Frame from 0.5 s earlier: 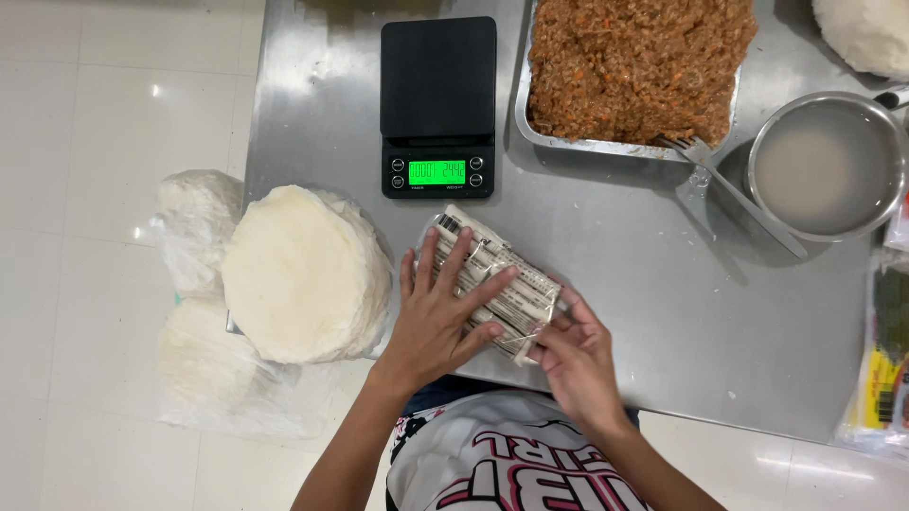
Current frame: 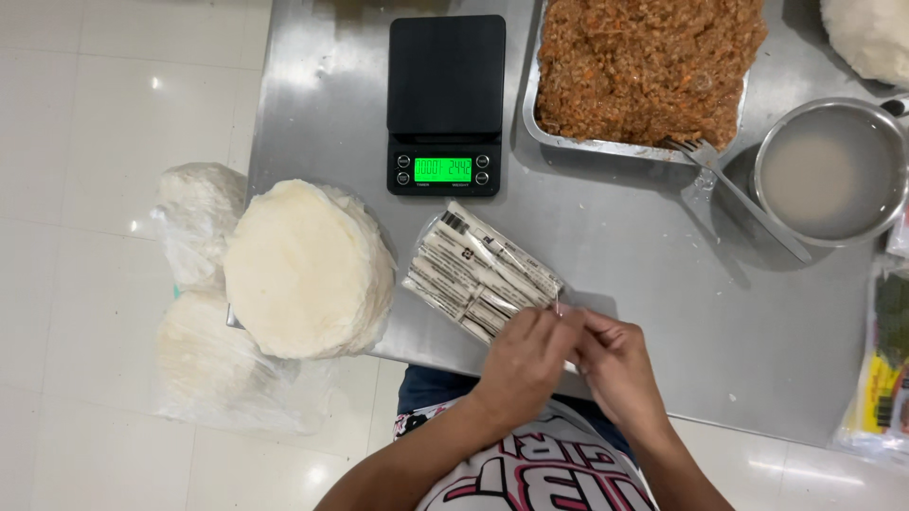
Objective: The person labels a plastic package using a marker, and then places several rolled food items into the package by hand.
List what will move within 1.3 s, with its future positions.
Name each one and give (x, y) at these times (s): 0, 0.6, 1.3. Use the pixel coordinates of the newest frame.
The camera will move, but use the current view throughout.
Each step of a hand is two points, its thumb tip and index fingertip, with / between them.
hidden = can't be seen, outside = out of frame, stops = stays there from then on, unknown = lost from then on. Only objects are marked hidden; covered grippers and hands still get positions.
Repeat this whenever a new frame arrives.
clear plastic package of spring rolls: (486, 281) (466, 281) (490, 345)
left hand: (573, 329)/(578, 316) (519, 359)/(533, 349) (421, 382)/(429, 397)
right hand: (563, 325)/(548, 306) (532, 348)/(519, 329) (561, 343)/(530, 332)

